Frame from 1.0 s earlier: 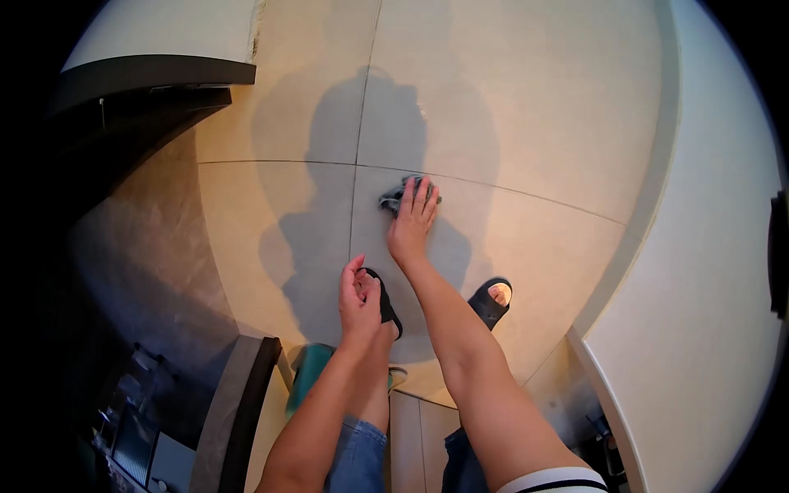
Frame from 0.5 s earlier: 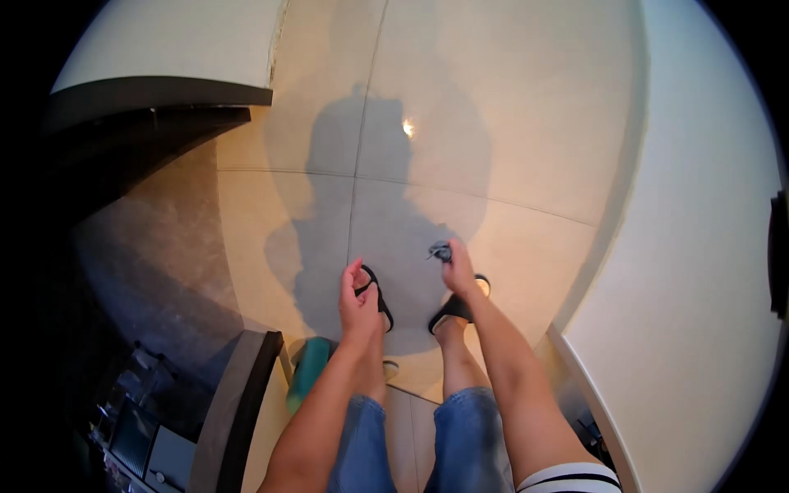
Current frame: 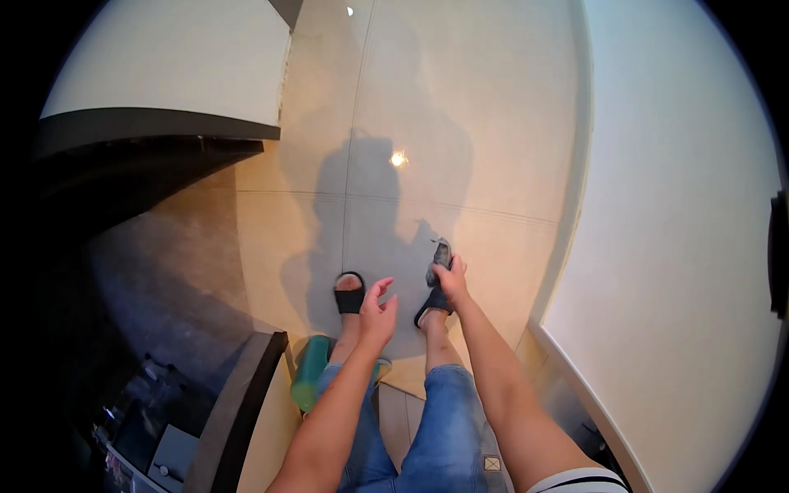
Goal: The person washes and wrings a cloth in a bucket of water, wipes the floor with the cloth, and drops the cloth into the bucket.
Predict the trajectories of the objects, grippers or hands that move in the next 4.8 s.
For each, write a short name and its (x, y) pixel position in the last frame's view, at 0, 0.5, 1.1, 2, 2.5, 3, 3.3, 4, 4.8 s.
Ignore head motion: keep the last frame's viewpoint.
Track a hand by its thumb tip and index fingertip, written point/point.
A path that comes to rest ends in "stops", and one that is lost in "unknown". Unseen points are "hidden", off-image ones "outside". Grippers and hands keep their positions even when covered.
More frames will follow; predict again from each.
gray cleaning cloth: (440, 260) (396, 226) (402, 235) (420, 225) (399, 234) (418, 240) (427, 232) (416, 233) (414, 231)
left hand: (394, 298)/(390, 280) (385, 283)/(383, 268) (375, 271)/(373, 255) (374, 275)/(372, 255) (377, 278)/(375, 258) (378, 280)/(377, 258) (378, 280)/(378, 259) (366, 277)/(365, 256) (351, 280)/(346, 261)
right hand: (431, 266)/(446, 252) (396, 232)/(401, 222) (395, 243)/(407, 228) (414, 234)/(425, 219) (398, 235)/(403, 223) (419, 237)/(422, 232) (418, 235)/(430, 228) (411, 232)/(413, 224) (412, 232)/(418, 226)

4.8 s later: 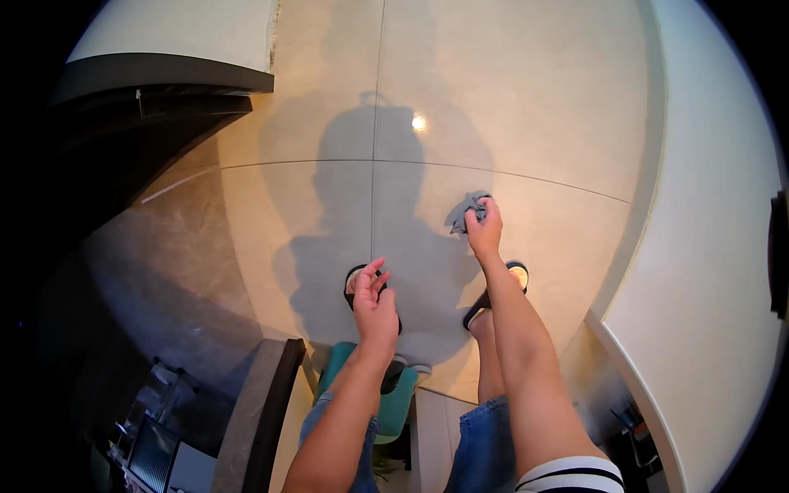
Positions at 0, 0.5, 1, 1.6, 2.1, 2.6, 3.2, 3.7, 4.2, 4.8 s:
gray cleaning cloth: (472, 211) (490, 202) (501, 183) (453, 222) (492, 203) (643, 443) hidden hidden hidden hidden
left hand: (391, 292)/(382, 263) (399, 289)/(392, 258) (410, 289)/(402, 257) (411, 321)/(402, 291) (411, 322)/(403, 293) (445, 470)/(432, 435) unknown
right hand: (470, 212)/(478, 204) (476, 212)/(485, 198) (482, 210)/(475, 190) (445, 238)/(438, 210) (472, 215)/(475, 193) (580, 396)/(582, 320) unknown

